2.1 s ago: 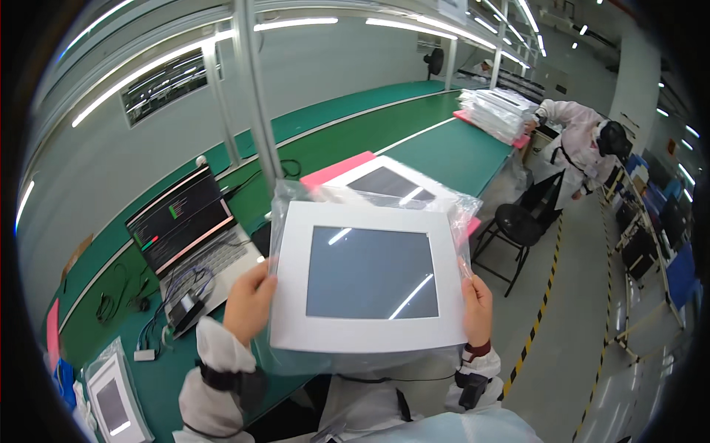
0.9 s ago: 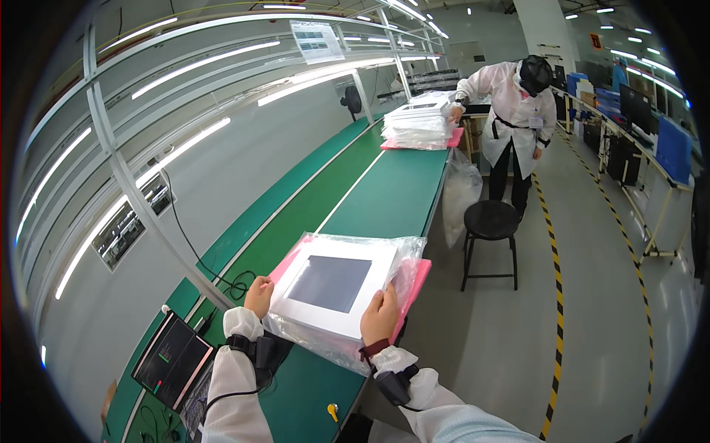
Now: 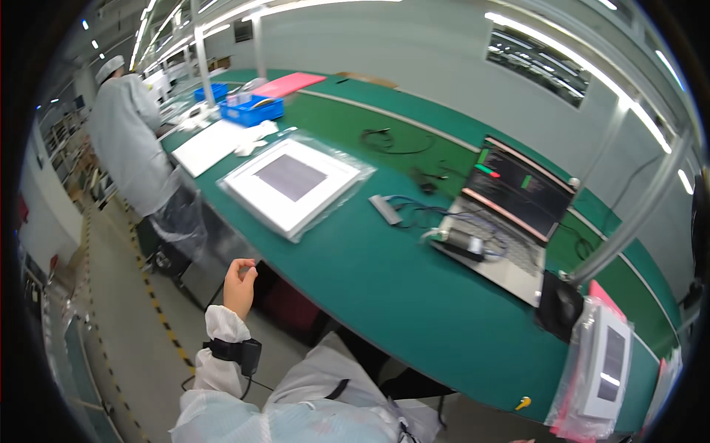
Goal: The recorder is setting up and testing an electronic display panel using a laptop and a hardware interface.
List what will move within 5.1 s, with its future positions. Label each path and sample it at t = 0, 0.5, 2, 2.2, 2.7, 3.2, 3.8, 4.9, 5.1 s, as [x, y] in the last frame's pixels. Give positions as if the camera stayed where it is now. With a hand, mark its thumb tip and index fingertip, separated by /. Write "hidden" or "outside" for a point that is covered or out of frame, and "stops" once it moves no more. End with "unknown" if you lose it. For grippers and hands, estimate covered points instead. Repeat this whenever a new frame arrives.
white-framed display panel: [291, 177] [291, 177] [295, 228] [296, 239] [298, 238] [297, 245] [340, 307] [462, 337] [457, 338]
clear plastic bag: [349, 172] [349, 172] [373, 229] [383, 235] [385, 238] [383, 252] [434, 329] [532, 355] [535, 357]
left hand: [255, 270]/[256, 266] [297, 246]/[298, 238] [308, 315]/[304, 314] [313, 331]/[311, 331] [217, 260]/[245, 261] [211, 254]/[239, 257] [222, 280]/[257, 287] [362, 343]/[370, 335] [349, 331]/[344, 337]
right hand: [540, 436]/[528, 435] [507, 423]/[493, 430] [375, 335]/[361, 339] [338, 309]/[324, 312] [335, 309]/[321, 312] [338, 317]/[331, 329] [390, 394]/[385, 407] [507, 408]/[501, 417] [511, 409]/[506, 418]

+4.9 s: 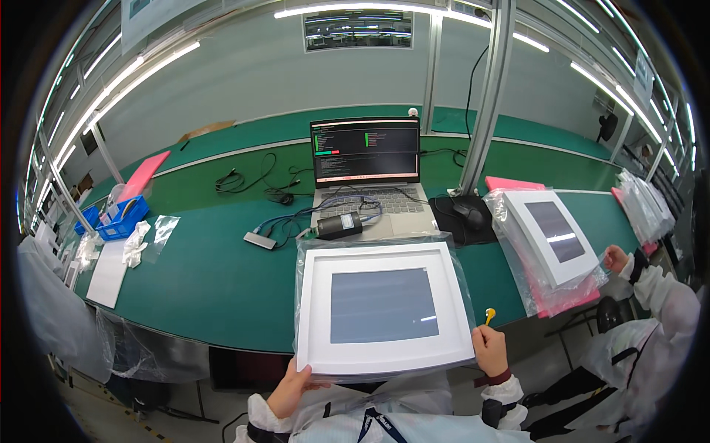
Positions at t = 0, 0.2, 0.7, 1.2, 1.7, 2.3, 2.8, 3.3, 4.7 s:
white-framed display panel: [383, 306] [387, 308] [386, 308] [385, 314] [386, 317] [382, 305] [382, 306] [383, 307] [385, 275]
clear plastic bag: [459, 277] [463, 278] [382, 242] [382, 247] [380, 248] [378, 240] [382, 315] stops
left hand: [307, 364]/[312, 353] [290, 361]/[293, 369] [310, 245]/[296, 243] [305, 249]/[295, 256] [300, 249]/[289, 253] [294, 239]/[290, 243] [290, 236]/[289, 241] [277, 292]/[272, 294] [285, 325]/[276, 305]
right hand: [476, 330]/[478, 340] [481, 328]/[484, 337] [453, 233]/[458, 231] [449, 241]/[453, 242] [455, 240]/[463, 240] [480, 221]/[484, 227] [489, 324]/[487, 321] [468, 360]/[476, 357] [491, 308]/[501, 291]

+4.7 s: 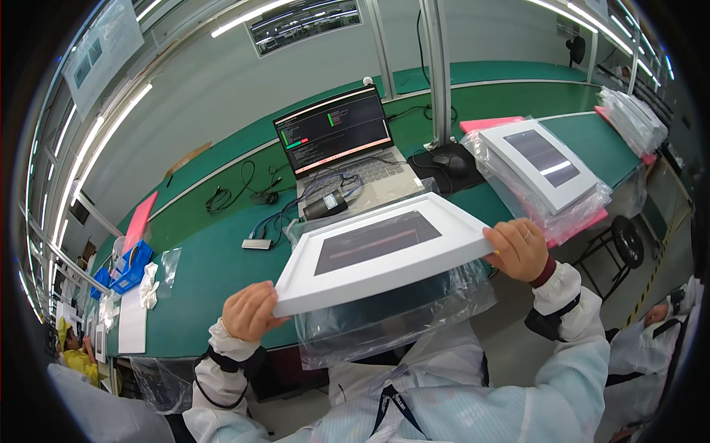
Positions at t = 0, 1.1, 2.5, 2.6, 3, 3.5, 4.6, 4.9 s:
white-framed display panel: [377, 243] [364, 197] [368, 191] [366, 191] [389, 193] [409, 266] [391, 284] [390, 288]
black plastic back cover: hidden [366, 211] [362, 203] [361, 203] [381, 200] [404, 271] [390, 284] [389, 286]
left hand: [289, 314]/[274, 297] [255, 230]/[248, 214] [280, 233]/[269, 212] [278, 232]/[266, 209] [262, 195]/[263, 173] [347, 193]/[338, 195] [390, 195]/[378, 205] [353, 200]/[365, 202]
right hand: [487, 248]/[490, 227] [457, 171]/[461, 154] [466, 161]/[466, 145] [469, 160]/[468, 143] [521, 160]/[510, 162] [514, 266]/[503, 288] [465, 327]/[457, 334] [464, 326]/[456, 335]

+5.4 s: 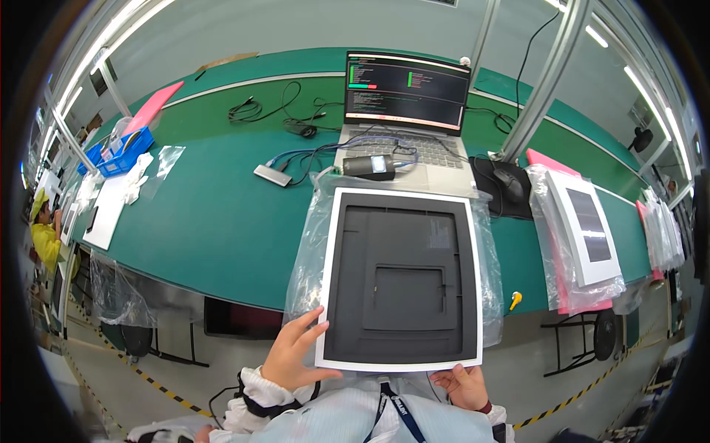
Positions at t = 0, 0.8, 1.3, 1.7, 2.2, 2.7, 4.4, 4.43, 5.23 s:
black plastic back cover: [401, 280] [399, 276] [400, 275] [399, 274] [400, 277] [402, 279] [415, 276] stops
left hand: [339, 376]/[327, 322] [354, 366]/[354, 334] [346, 372]/[344, 352] [329, 369]/[327, 354] [340, 366]/[338, 343] [344, 364]/[343, 340] [306, 277]/[306, 254] [303, 265]/[304, 243] [307, 182]/[312, 175]
right hand: [456, 365]/[444, 356] [494, 347]/[483, 308] [423, 271]/[409, 221] [424, 267]/[409, 223] [427, 263]/[411, 222] [431, 265]/[416, 225] [437, 273]/[423, 232] [437, 274]/[423, 233] [375, 264]/[369, 254]

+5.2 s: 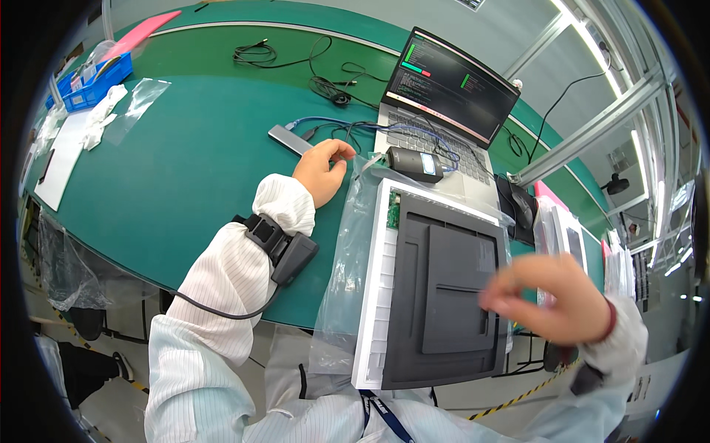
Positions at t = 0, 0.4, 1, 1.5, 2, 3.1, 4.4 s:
black programmer box with ribbon cable: [414, 164] [400, 163] [394, 169] [399, 154] [401, 157] [401, 155] [397, 150]
left hand: [342, 162]/[349, 155] [348, 170]/[349, 161] [374, 232]/[389, 226] [371, 249]/[388, 223] [363, 242]/[376, 217] [355, 167]/[354, 164] [350, 165]/[348, 164]
right hand: [500, 309]/[494, 298] [389, 173]/[381, 171] [377, 171]/[372, 170] [394, 176]/[390, 174] [397, 188]/[395, 186] [399, 191]/[394, 191] [394, 188]/[391, 188]

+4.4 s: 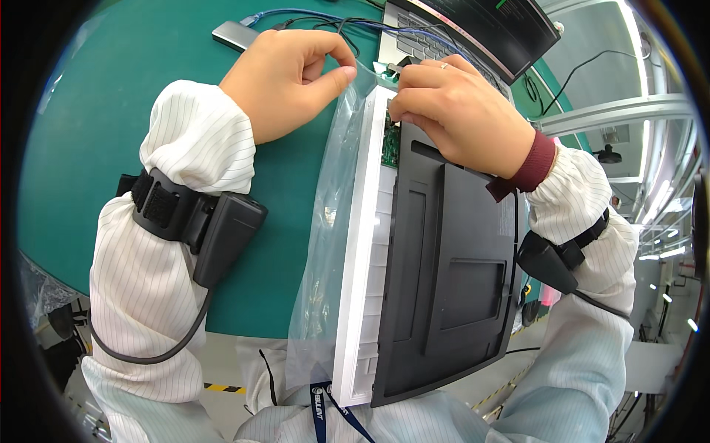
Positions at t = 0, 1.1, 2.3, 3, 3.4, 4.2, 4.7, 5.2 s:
black programmer box with ribbon cable: [408, 65] [405, 64] [414, 81] [413, 89] [423, 89] [431, 93] stops
right hand: [411, 117]/[407, 116] [403, 119]/[402, 118] [422, 86]/[399, 60] [426, 93]/[399, 68] [455, 95]/[437, 68] [528, 160]/[539, 153] [523, 164]/[533, 155] [524, 167]/[532, 158]

